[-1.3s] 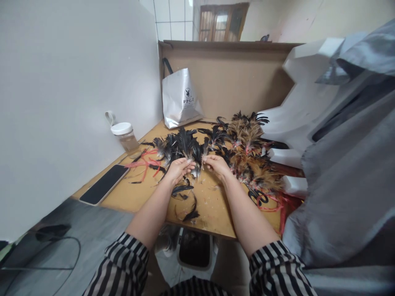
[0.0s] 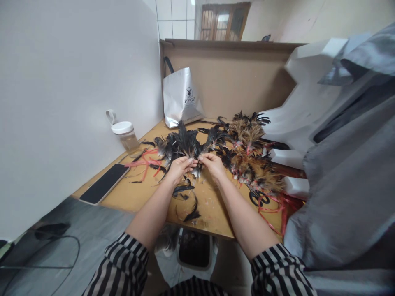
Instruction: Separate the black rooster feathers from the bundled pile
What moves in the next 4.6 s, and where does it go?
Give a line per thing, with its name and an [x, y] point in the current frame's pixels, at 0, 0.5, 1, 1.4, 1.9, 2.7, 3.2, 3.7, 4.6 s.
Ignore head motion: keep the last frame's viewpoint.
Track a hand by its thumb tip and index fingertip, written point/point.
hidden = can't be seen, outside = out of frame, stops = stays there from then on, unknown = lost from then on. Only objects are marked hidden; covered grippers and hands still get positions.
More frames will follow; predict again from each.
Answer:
bunch of black rooster feathers: [188, 144] [192, 143] [196, 145] [185, 141] [187, 142] [191, 144] [190, 144] [189, 145] [194, 143]
right hand: [200, 157]/[201, 158] [196, 160]/[199, 162] [198, 160]/[199, 161] [210, 156]/[211, 159] unknown

